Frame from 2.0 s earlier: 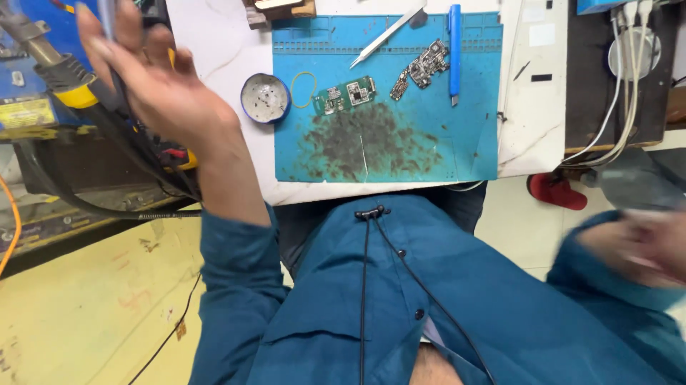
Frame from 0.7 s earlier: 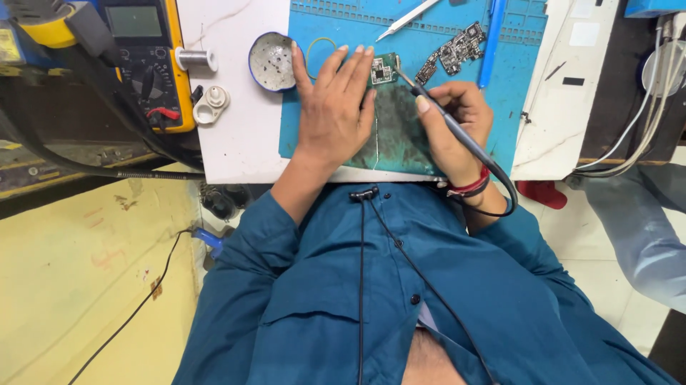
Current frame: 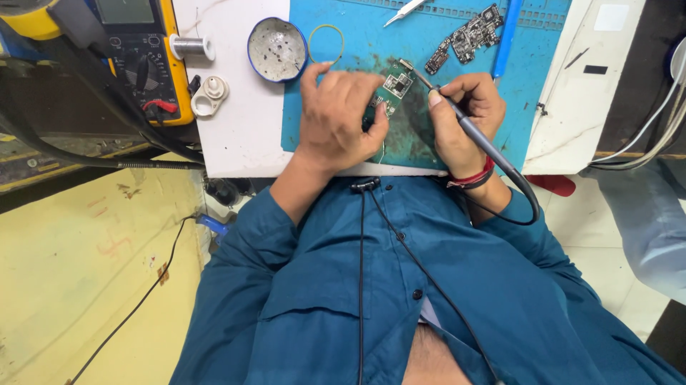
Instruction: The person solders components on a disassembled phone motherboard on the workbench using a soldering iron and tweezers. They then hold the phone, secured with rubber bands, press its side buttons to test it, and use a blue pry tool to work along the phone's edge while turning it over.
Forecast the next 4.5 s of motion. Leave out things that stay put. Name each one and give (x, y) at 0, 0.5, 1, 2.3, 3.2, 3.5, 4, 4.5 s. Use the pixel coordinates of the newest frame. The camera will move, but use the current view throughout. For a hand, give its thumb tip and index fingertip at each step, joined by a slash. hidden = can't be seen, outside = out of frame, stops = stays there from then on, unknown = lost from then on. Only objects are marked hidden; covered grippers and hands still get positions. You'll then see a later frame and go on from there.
grey soldering iron: (463, 121) (438, 118) (411, 111) (412, 112) (469, 127) (451, 120) (446, 123) (441, 125)
green circuit board: (389, 94) (396, 101) (392, 89) (398, 90) (406, 95) (401, 86) stops
left hand: (382, 106)/(380, 82) (396, 175)/(396, 149) outside outside (385, 98)/(376, 78) (395, 104)/(377, 72) stops
right hand: (436, 93)/(448, 92) (403, 93)/(427, 65) (381, 101)/(396, 62) (392, 107)/(406, 67) (427, 99)/(431, 92) (415, 95)/(419, 89) (409, 100)/(414, 92) (408, 99)/(412, 93)

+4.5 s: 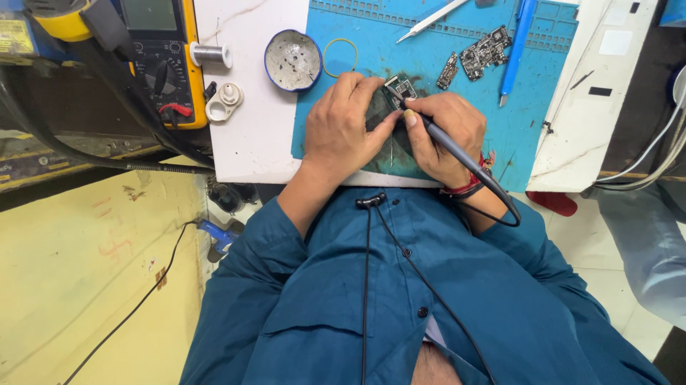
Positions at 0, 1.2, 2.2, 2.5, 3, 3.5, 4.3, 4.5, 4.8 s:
green circuit board: (402, 93) (410, 102) stops
left hand: (396, 116)/(380, 82) (384, 109)/(379, 85) (385, 109)/(380, 87) (386, 110)/(382, 90) (386, 110)/(382, 94) (385, 110)/(381, 94) (386, 109)/(382, 95) (383, 110)/(382, 94) (379, 112)/(381, 93)

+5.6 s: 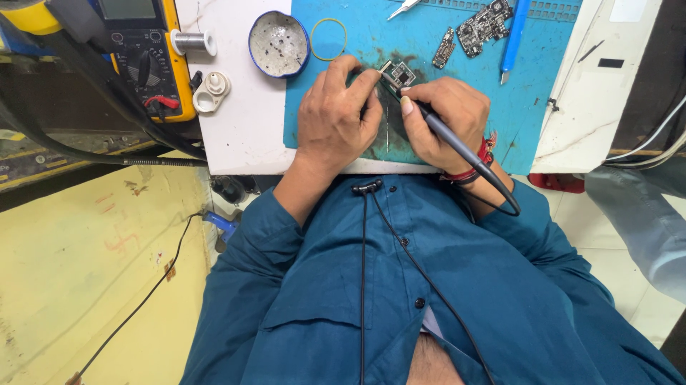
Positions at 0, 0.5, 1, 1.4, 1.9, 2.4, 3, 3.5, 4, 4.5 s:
grey soldering iron: (437, 126) (436, 127) (437, 127) (437, 127) (450, 122) (450, 122) (448, 123) (447, 122) (445, 123) (491, 100)
right hand: (405, 99)/(407, 96) (405, 101)/(408, 96) (405, 100)/(409, 97) (406, 100)/(408, 97) (419, 87)/(429, 80) (413, 92)/(423, 89) (413, 92)/(422, 90) (412, 92)/(421, 88) (411, 91)/(420, 91) (460, 69)/(462, 59)

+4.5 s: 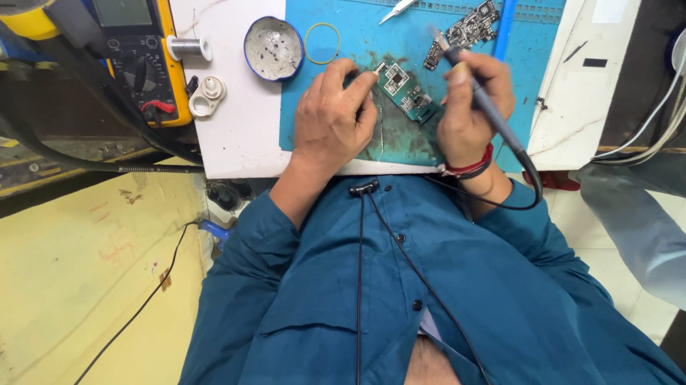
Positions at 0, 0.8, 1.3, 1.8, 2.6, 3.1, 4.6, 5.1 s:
grey soldering iron: (481, 98) (466, 90) (456, 98) (456, 104) (459, 91) (449, 95) (431, 126) (434, 127)
metal tweezers: (400, 9) outside outside (322, 109) (328, 113) (307, 88) (330, 67) (331, 68)
left hand: (367, 97)/(372, 75) (407, 4)/outside (383, 19)/(375, 12) (347, 113)/(332, 98) (352, 108)/(352, 87) (352, 85)/(350, 76) (368, 60)/(362, 62) (369, 60)/(363, 61)
right hand: (450, 68)/(452, 59) (453, 66)/(465, 40) (442, 72)/(454, 47) (435, 80)/(445, 50) (440, 78)/(465, 45) (426, 80)/(430, 64) (406, 98)/(409, 96) (407, 99)/(410, 97)

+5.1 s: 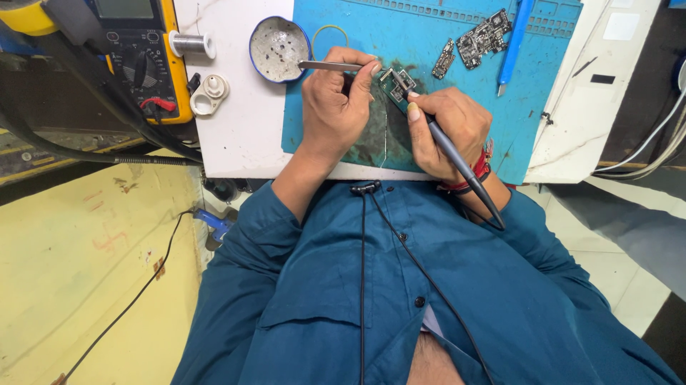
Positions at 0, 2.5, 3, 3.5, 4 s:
grey soldering iron: (438, 136) hidden outside hidden hidden
metal tweezers: (337, 66) (312, 107) outside (367, 4) (367, 4)
left hand: (376, 63)/(371, 64) (322, 128)/(321, 132) (407, 33)/outside (401, 107)/(444, 95) (336, 71)/(419, 71)
right hand: (413, 104)/(416, 103) (347, 47)/(338, 8) unknown

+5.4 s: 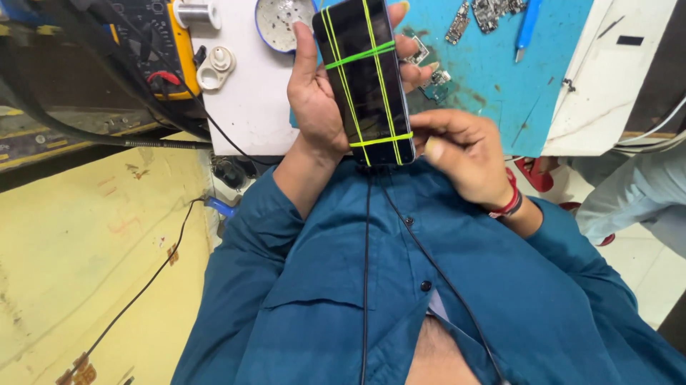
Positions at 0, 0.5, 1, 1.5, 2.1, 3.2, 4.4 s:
phone wrapped in rubber bands: (363, 81) (385, 97) (384, 97) (385, 96) (385, 97) (379, 96) (380, 94)
left hand: (291, 25)/(397, 13) (327, 39)/(419, 43) (326, 38)/(417, 44) (327, 38)/(419, 40) (326, 37)/(417, 41) (319, 36)/(410, 39) (318, 34)/(409, 35)
right hand: (427, 144)/(414, 120) (434, 112)/(421, 111) (434, 114)/(424, 114) (436, 112)/(425, 111) (436, 113)/(425, 112) (430, 122)/(417, 120) (435, 119)/(422, 116)

